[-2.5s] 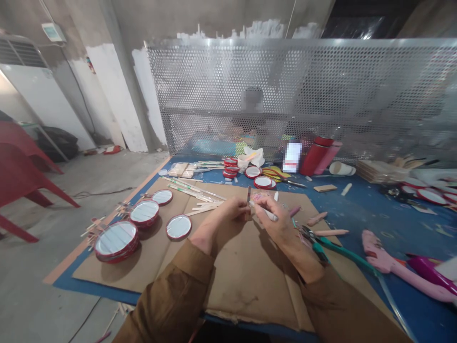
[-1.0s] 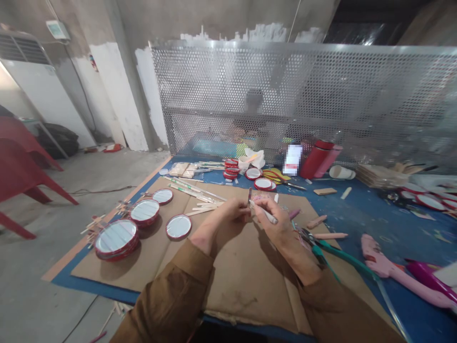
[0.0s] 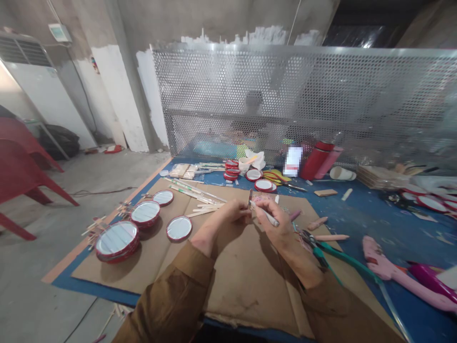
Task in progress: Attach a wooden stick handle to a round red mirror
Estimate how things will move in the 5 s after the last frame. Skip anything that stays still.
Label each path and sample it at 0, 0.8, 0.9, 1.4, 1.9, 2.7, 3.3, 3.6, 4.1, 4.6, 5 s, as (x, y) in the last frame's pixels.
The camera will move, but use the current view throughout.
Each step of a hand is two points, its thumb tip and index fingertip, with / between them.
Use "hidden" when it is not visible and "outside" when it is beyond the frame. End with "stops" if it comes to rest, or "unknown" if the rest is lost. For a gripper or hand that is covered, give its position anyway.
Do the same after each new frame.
white utility knife: (268, 215) (269, 215) (268, 215) (267, 215) (266, 216) (271, 215) (279, 205) (283, 210) (278, 214) (274, 220) (271, 225)
right hand: (257, 208)/(254, 208) (258, 207)/(256, 207) (258, 206)/(257, 208) (257, 208)/(254, 208) (257, 208)/(255, 208) (258, 206)/(258, 209) (268, 199)/(270, 199) (267, 198)/(270, 201) (264, 200)/(262, 203) unknown

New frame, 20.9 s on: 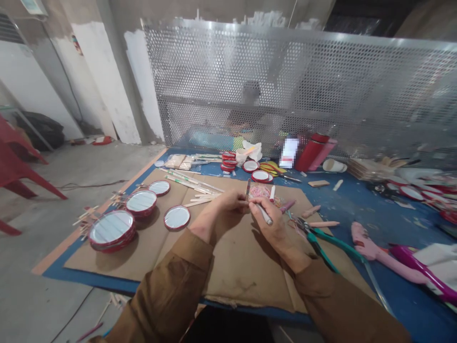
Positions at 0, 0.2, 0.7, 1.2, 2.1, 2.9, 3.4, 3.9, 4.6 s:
white utility knife: (264, 213) (262, 213) (275, 205) (269, 202) (266, 208) (256, 209) (260, 218) stops
flat wooden stick: hidden (248, 191) (248, 190) (248, 187) (251, 190) (241, 216) (241, 218) hidden hidden
right hand: (253, 204)/(248, 205) (252, 205)/(247, 206) (265, 195)/(262, 196) (258, 197)/(258, 195) (256, 202)/(256, 202) (261, 219)/(253, 216) (260, 232)/(256, 233) (380, 244)/(372, 244) (389, 263)/(372, 247)

